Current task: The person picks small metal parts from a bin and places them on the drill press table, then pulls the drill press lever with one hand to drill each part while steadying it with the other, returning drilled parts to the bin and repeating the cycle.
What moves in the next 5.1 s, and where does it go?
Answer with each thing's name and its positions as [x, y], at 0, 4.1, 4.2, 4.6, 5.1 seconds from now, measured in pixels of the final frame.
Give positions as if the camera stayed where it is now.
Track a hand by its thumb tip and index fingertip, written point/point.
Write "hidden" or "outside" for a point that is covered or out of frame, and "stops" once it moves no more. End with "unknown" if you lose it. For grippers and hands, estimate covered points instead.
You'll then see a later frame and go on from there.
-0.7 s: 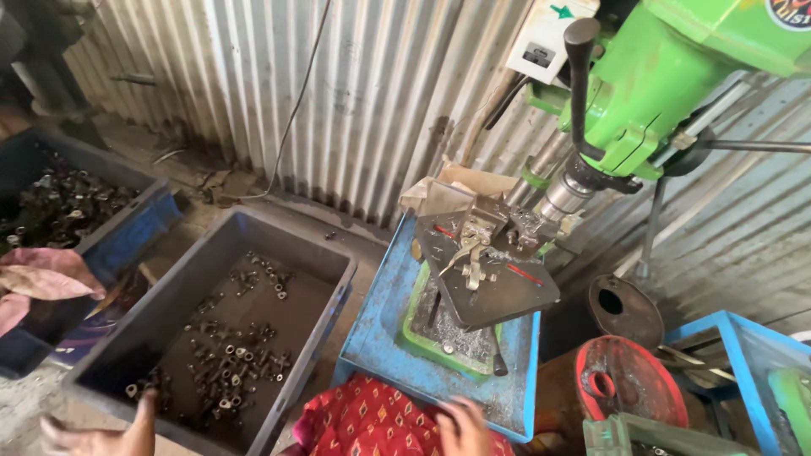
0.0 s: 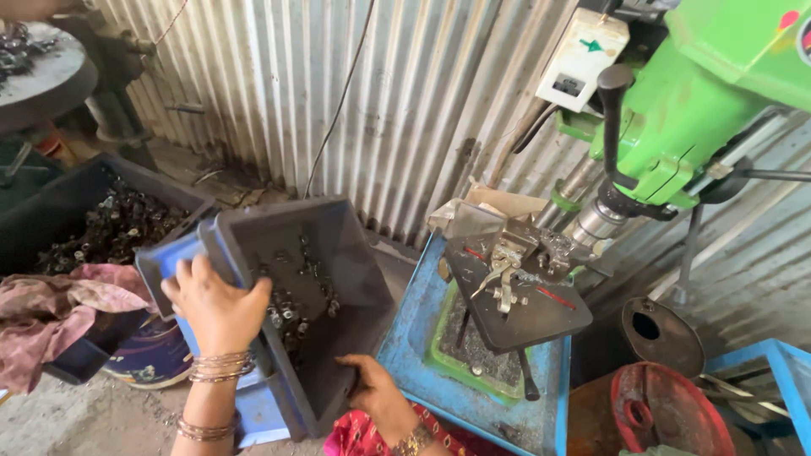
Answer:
grey-blue plastic bin: [279, 317] [285, 288] stops
handful of small metal parts: hidden [305, 327] [305, 328] [303, 293] [529, 310]
left hand: [262, 282]/[208, 262] [306, 355]/[324, 346] [299, 350]/[319, 331] [313, 316]/[303, 281] [531, 324]/[530, 283]

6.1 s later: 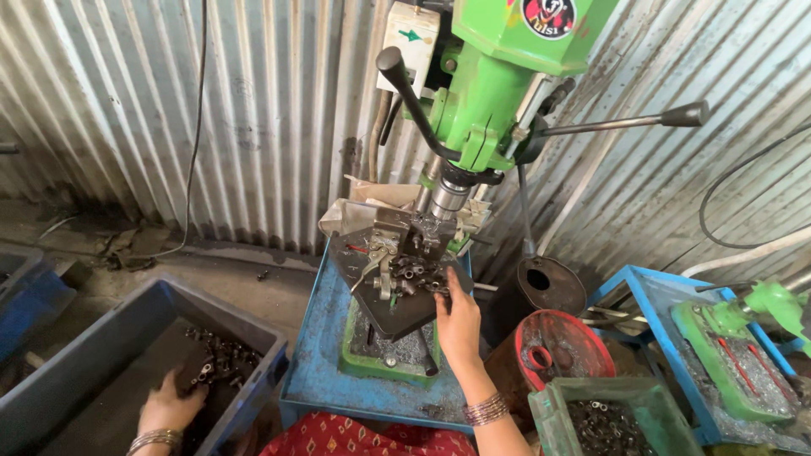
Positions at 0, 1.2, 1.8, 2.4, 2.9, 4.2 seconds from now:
handful of small metal parts: hidden [210, 387] [206, 394] [202, 377] [438, 418] [411, 278]
left hand: [206, 387]/[182, 358] [192, 426]/[229, 385] [202, 424]/[221, 390] [219, 383]/[201, 355] [435, 431]/[441, 391] [204, 384]/[174, 354]
right hand: [436, 295]/[450, 266] [488, 425]/[487, 413] outside/[432, 443] [404, 443]/[396, 430] [443, 399]/[425, 388] [454, 346]/[472, 316]

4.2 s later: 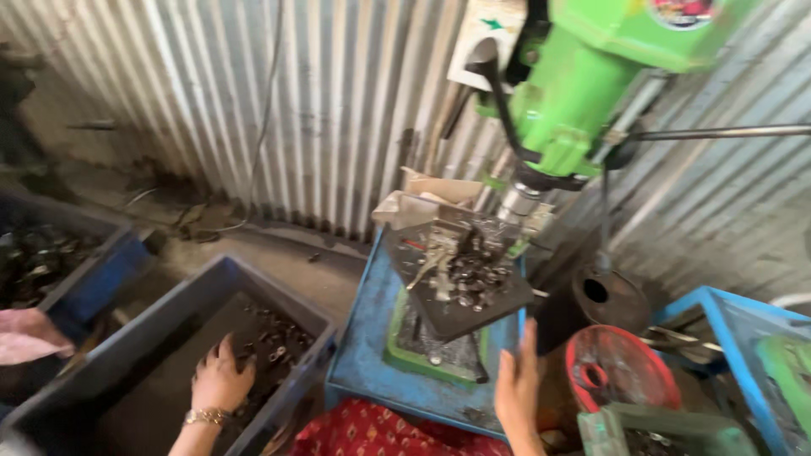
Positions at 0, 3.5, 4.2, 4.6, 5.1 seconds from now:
handful of small metal parts: hidden [243, 380] [426, 451] [502, 417] [441, 301]
left hand: [259, 361]/[234, 330] [245, 397]/[251, 366] outside/[431, 443] [437, 412]/[426, 368] [442, 348]/[422, 276]
right hand: [507, 356]/[529, 327] outside [448, 414]/[423, 398] [530, 400]/[514, 387] [459, 290]/[489, 269]

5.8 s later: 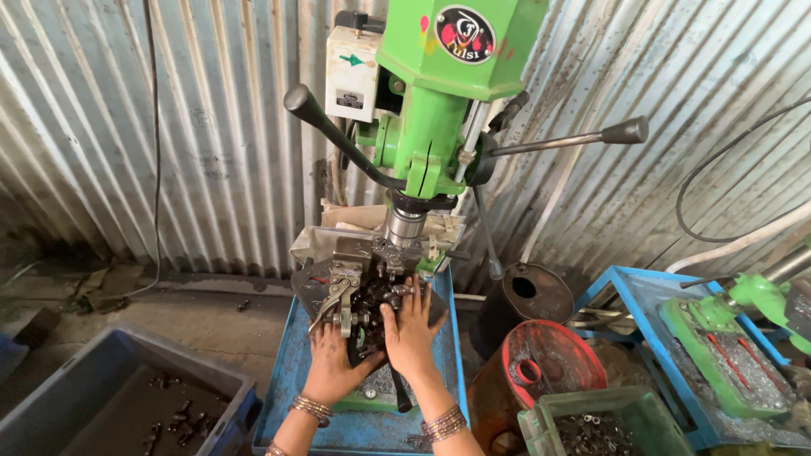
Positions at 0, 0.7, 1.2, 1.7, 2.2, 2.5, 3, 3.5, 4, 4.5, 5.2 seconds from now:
small metal part: hidden hidden hidden [419, 306] [445, 320] [446, 325] [430, 302] [443, 324] [434, 333] [415, 337] [379, 281]
left hand: [377, 359]/[344, 314] [373, 351]/[341, 312] [366, 342]/[344, 315] [360, 349]/[341, 325] [388, 343]/[381, 305] [387, 334]/[377, 297] [382, 336]/[375, 304] [398, 357]/[380, 315] [404, 347]/[380, 300] [420, 346]/[420, 333] [389, 285]/[378, 280]
right hand: [383, 306]/[409, 279] [376, 320]/[389, 290] [433, 315]/[423, 292] [419, 314]/[423, 299] [456, 305]/[443, 306] [460, 316]/[450, 313] [431, 304]/[428, 299] [453, 318]/[449, 317] [450, 326]/[440, 319] [433, 346]/[431, 335] [456, 356]/[451, 348]

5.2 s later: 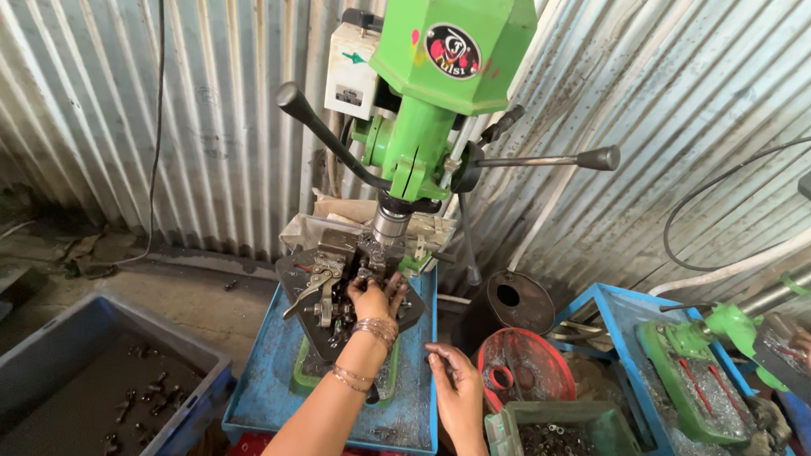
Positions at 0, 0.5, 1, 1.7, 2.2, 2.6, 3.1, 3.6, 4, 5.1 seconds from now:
drill press feed lever with black grip: [501, 125] [501, 125] [501, 125] [501, 125] [515, 123] [533, 92] [558, 115] [557, 128] [557, 132] [561, 140]
metal toggle clamp: [318, 285] [318, 285] [321, 283] [340, 278] stops
left hand: [374, 281]/[364, 275] [394, 291]/[369, 276] [324, 272]/[307, 240] [334, 231]/[327, 225] [331, 234]/[323, 228] stops
right hand: [431, 357]/[427, 348] [426, 364]/[420, 356] [432, 378]/[428, 369] [485, 277]/[481, 267] [543, 88]/[507, 109] [588, 39]/[559, 60] [663, 77]/[601, 91] [635, 88]/[600, 108] [639, 94]/[604, 114] [648, 109]/[609, 131]

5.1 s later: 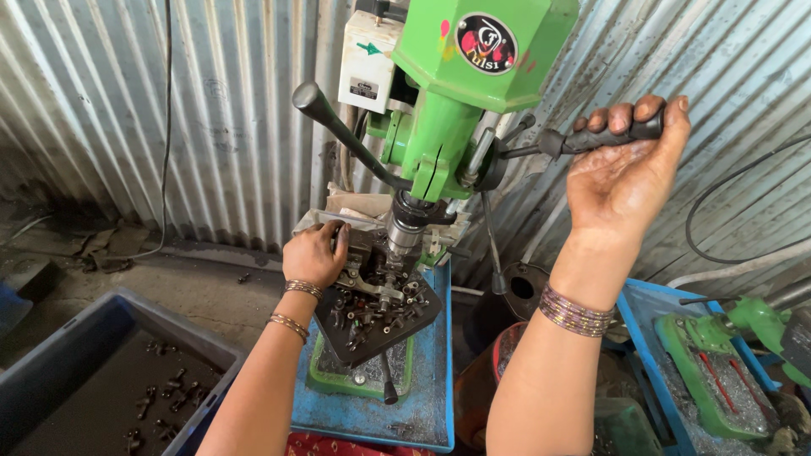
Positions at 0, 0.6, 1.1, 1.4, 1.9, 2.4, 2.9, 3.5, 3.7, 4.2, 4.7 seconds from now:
small metal part: [393, 275] [393, 275] [393, 275] [393, 275] [381, 273] [402, 298] hidden hidden hidden hidden hidden
small metal part: hidden hidden hidden hidden hidden hidden [404, 290] [425, 293] [413, 293] [382, 273] [389, 271]
drill press feed lever with black grip: [598, 137] [593, 143] [592, 152] [584, 179] [585, 89] stops
metal toggle clamp: [356, 280] [355, 281] [355, 280] [355, 276] [334, 282] stops
left hand: [345, 228]/[339, 228] [343, 228]/[337, 228] [344, 228]/[339, 227] [344, 226]/[332, 214] [360, 275]/[374, 266] [384, 297]/[406, 295] [414, 318]/[413, 308] [442, 304]/[429, 301] [405, 290]/[417, 295] [377, 279]/[369, 267] [399, 284]/[378, 270]
right hand: [690, 102]/[646, 125] [685, 113]/[640, 135] [686, 125]/[641, 146] [663, 167]/[623, 183] [647, 29]/[618, 55] stops

